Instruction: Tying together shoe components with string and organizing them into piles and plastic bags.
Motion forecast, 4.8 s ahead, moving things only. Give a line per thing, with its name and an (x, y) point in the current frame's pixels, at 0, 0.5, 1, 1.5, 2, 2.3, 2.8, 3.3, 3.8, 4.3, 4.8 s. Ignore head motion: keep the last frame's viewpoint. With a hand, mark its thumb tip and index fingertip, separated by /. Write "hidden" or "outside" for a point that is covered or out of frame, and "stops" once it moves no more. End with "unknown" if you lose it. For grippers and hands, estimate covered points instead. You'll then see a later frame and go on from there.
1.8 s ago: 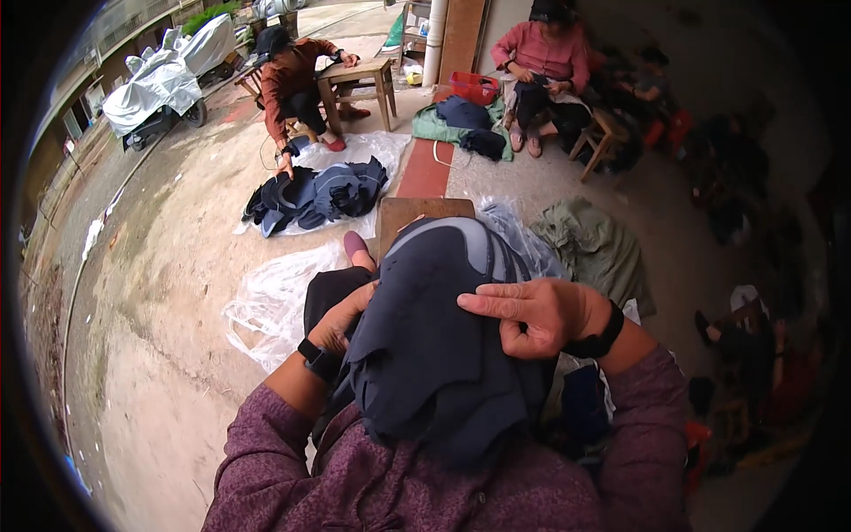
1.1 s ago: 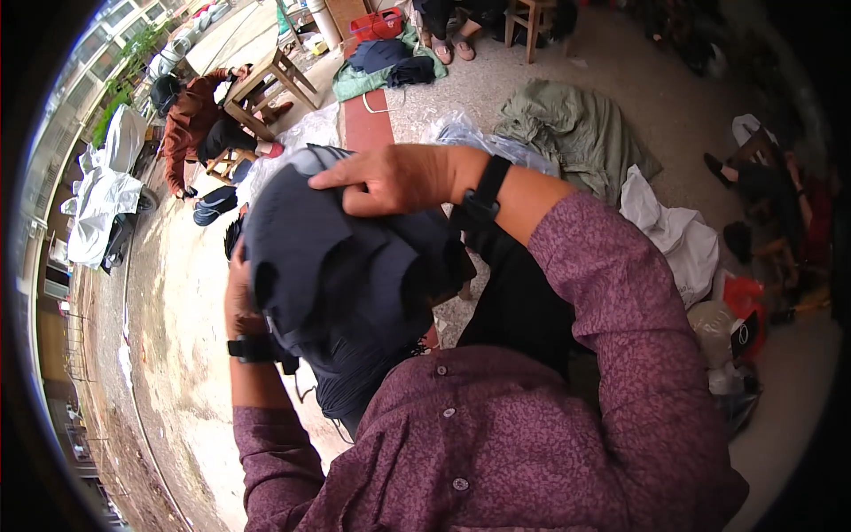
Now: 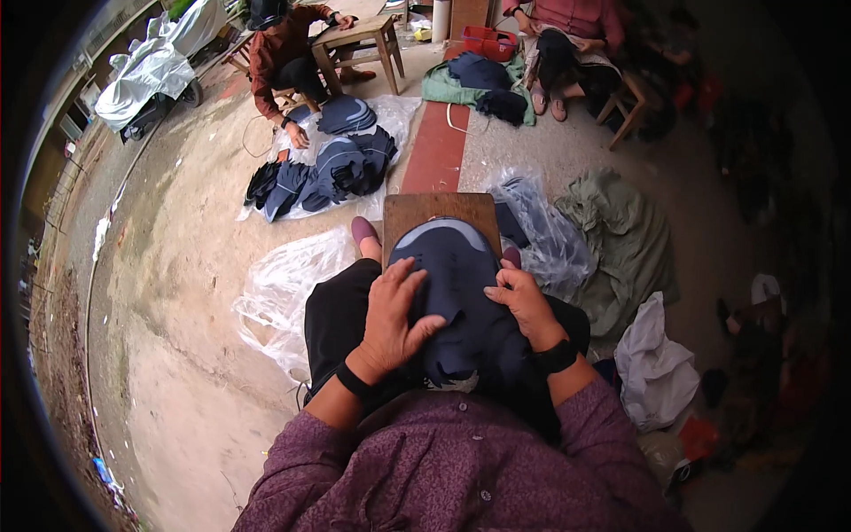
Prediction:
stack of navy shoe uppers: (452, 295) (448, 299) (445, 289) (435, 295) (438, 300) (432, 295) (423, 285) (432, 287) (429, 295) (459, 311) (437, 303)
white string loop: hidden hidden hidden hidden (684, 471) (684, 471) (691, 450) (699, 424) (706, 390) (621, 319) (495, 316)
left hand: (444, 322)/(422, 273) (444, 349)/(460, 323) (484, 351)/(484, 312) (465, 328)/(473, 293) (466, 318)/(459, 282) (457, 312)/(451, 276) (446, 302)/(441, 269) (454, 307)/(447, 273) (454, 317)/(452, 288) (470, 320)/(461, 274) (475, 309)/(479, 307)
right hand: (483, 291)/(500, 294) (499, 284)/(502, 289) (480, 296)/(490, 286) (485, 307)/(503, 272) (654, 439)/(655, 440) (669, 474)/(672, 478) (680, 462)/(681, 465) (681, 463)/(681, 462) (699, 388)/(705, 385) (619, 309)/(623, 296) (513, 291)/(515, 276)

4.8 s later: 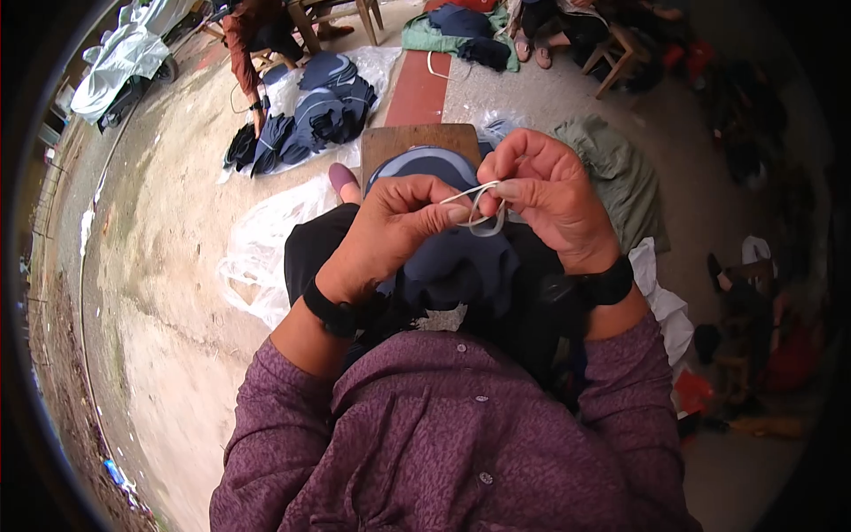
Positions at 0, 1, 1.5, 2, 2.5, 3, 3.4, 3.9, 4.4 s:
white string loop: (481, 206) (457, 215) (456, 220) (460, 225) (454, 195) (476, 202) (474, 177) (405, 122) (420, 191)
left hand: (460, 214)/(464, 214) (467, 209)/(473, 209) (450, 196)/(454, 203) (464, 218)/(464, 219) (464, 211)/(458, 208) (486, 233)/(487, 216) (451, 220)/(457, 207) (398, 160)/(399, 156) (387, 205)/(382, 192)
right hand: (501, 185)/(502, 170) (470, 210)/(468, 211) (471, 210)/(472, 204) (494, 222)/(481, 223) (478, 198)/(463, 183) (495, 187)/(482, 179) (492, 180)/(498, 146) (460, 150)/(452, 107) (455, 186)/(450, 142)

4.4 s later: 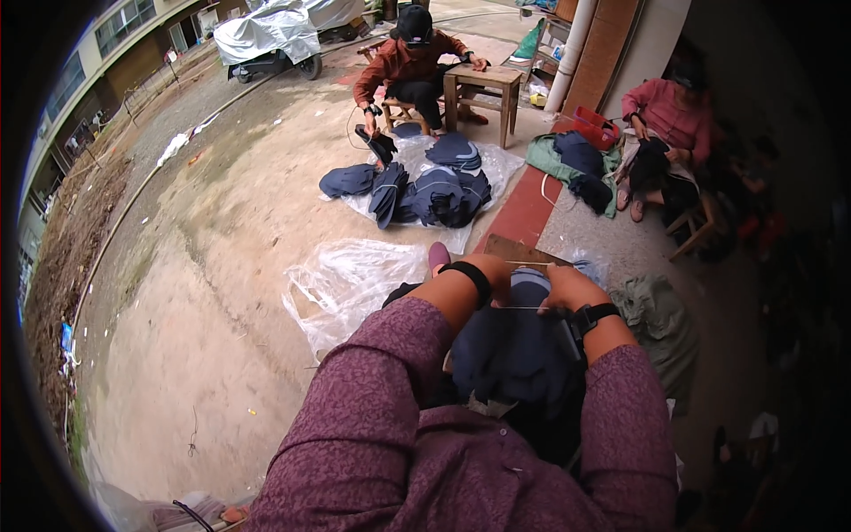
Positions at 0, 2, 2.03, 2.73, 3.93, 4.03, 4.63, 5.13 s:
stack of navy shoe uppers: (516, 339) (528, 364) (529, 364) (534, 361) (534, 363) (535, 361) (529, 369) (531, 361)
white string loop: (523, 306) (530, 338) (531, 338) (545, 345) (549, 336) (548, 338) (537, 341) (538, 333)
left hand: (493, 305)/(489, 292) (519, 322)/(521, 295) (519, 323)/(521, 296) (526, 333)/(541, 290) (524, 315)/(535, 315) (528, 311)/(531, 319) (533, 328)/(534, 330) (513, 350)/(536, 336)
right hand: (546, 311)/(554, 275) (543, 337)/(548, 305) (544, 338)/(549, 305) (551, 345)/(561, 293) (577, 334)/(563, 314) (576, 333)/(563, 313) (572, 336)/(570, 323) (573, 322)/(565, 306)

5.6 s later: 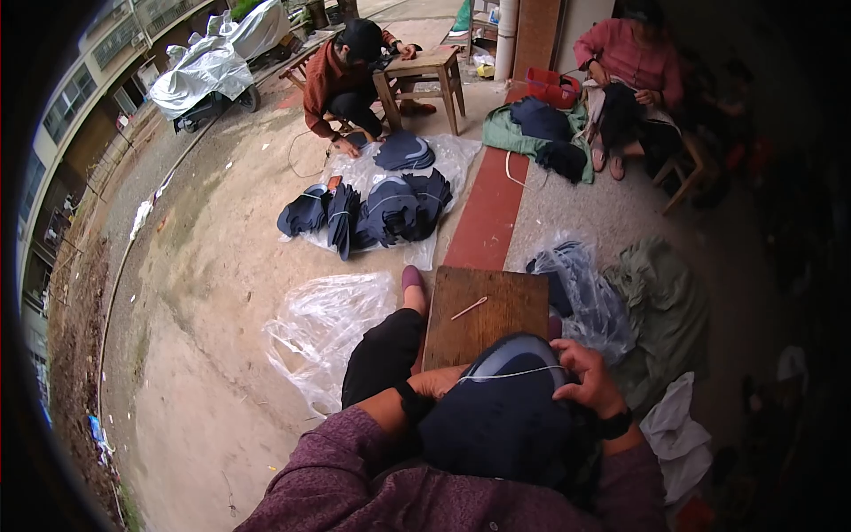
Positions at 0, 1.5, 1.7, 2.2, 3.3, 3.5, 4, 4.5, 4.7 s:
stack of navy shoe uppers: (505, 410) (506, 399) (501, 397) (499, 393) (493, 392) (489, 395) (495, 401) stops
white string loop: (509, 375) (491, 384) (478, 393) (522, 389) (458, 419) (479, 423) (489, 425) (498, 427) (497, 430)
left hand: (474, 411)/(502, 373) (483, 407)/(498, 381) (484, 402)/(497, 377) (476, 376)/(482, 367) (437, 420)/(455, 410) (436, 422)/(455, 411) (440, 421)/(472, 406) (449, 420)/(478, 407) (449, 421)/(477, 408)
right hand: (557, 399)/(563, 366) (491, 434)/(513, 402) (474, 435)/(492, 412) (450, 420)/(459, 400) (459, 418)/(481, 419) (503, 415)/(526, 418) (548, 401)/(551, 393) (555, 398)/(548, 391) (554, 402)/(542, 383)

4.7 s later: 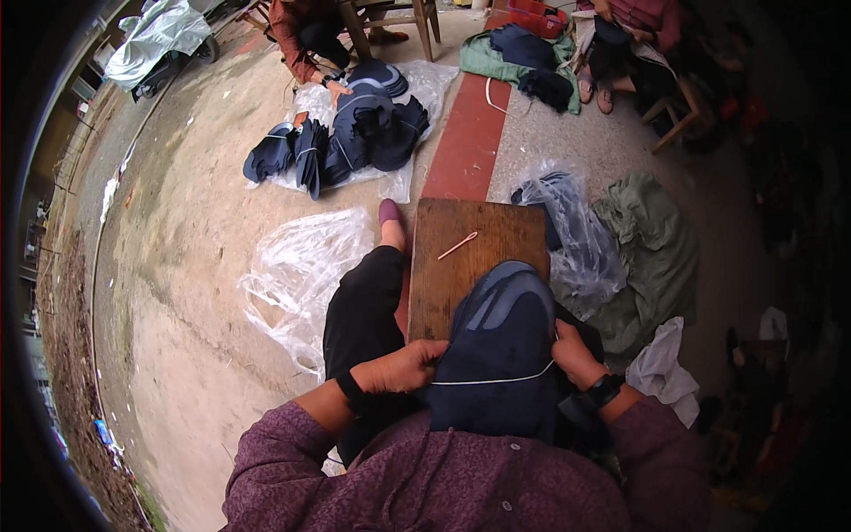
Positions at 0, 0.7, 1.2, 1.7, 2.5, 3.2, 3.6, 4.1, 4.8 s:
stack of navy shoe uppers: (495, 352) (502, 356) (503, 372) (494, 368) (492, 350) (486, 352) stops
white string loop: (495, 380) (500, 410) (501, 441) (489, 448) (489, 364) (492, 348) (488, 357) (497, 355) (491, 372)
left hand: (444, 376)/(474, 360) (455, 359)/(467, 346) (472, 360)/(489, 327) (474, 376)/(486, 342) (442, 393)/(435, 350) (432, 380)/(416, 362) (437, 398)/(417, 387) (455, 394)/(451, 371) (443, 371)/(429, 362)
right hand: (552, 347)/(538, 325) (554, 362)/(548, 339) (560, 371)/(554, 359) (561, 376)/(547, 360) (557, 367)/(538, 338) (526, 369)/(555, 371) (536, 368)/(555, 373) (531, 364)/(544, 371) (513, 403)/(547, 362)

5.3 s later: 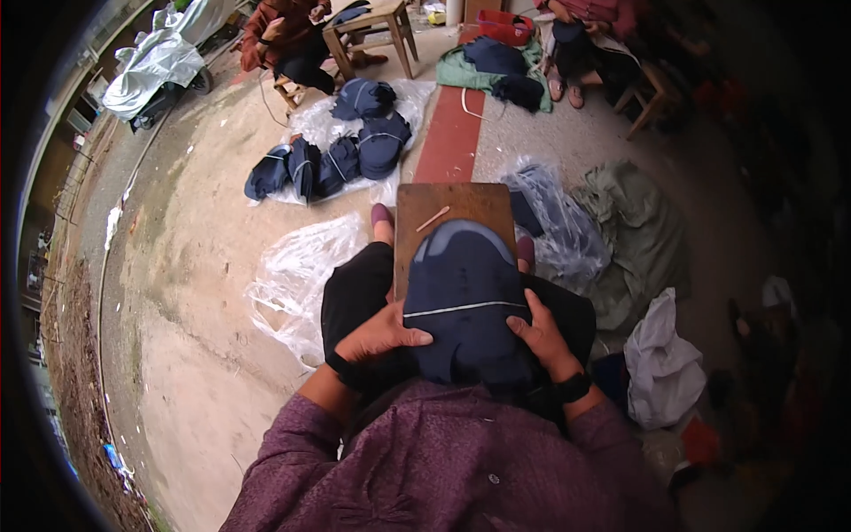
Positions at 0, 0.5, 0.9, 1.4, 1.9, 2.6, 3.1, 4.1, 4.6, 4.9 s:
stack of navy shoe uppers: (463, 303) (460, 301) (476, 299) (464, 292) (477, 296) (512, 342) (653, 403) (609, 486) (621, 481) (620, 465)
white string loop: (464, 307) (469, 288) (483, 284) (457, 310) (482, 294) (526, 385) (665, 420) (612, 488) (622, 487) (628, 478)
left hand: (431, 338)/(441, 302) (490, 393)/(503, 344) (431, 301)/(427, 270) (444, 333)/(439, 312) (421, 286)/(415, 266) (432, 337)/(427, 295) (490, 300)/(501, 273) (478, 285)/(489, 273) (478, 272)/(484, 239) (485, 288)/(486, 247)
right hand: (505, 319)/(521, 288) (534, 298)/(518, 292) (496, 313)/(521, 283) (468, 328)/(487, 310) (519, 300)/(511, 303) (502, 377)/(514, 330) (619, 413)/(626, 393) (584, 496)/(572, 510) (594, 463)/(589, 470) (582, 322)/(600, 324)

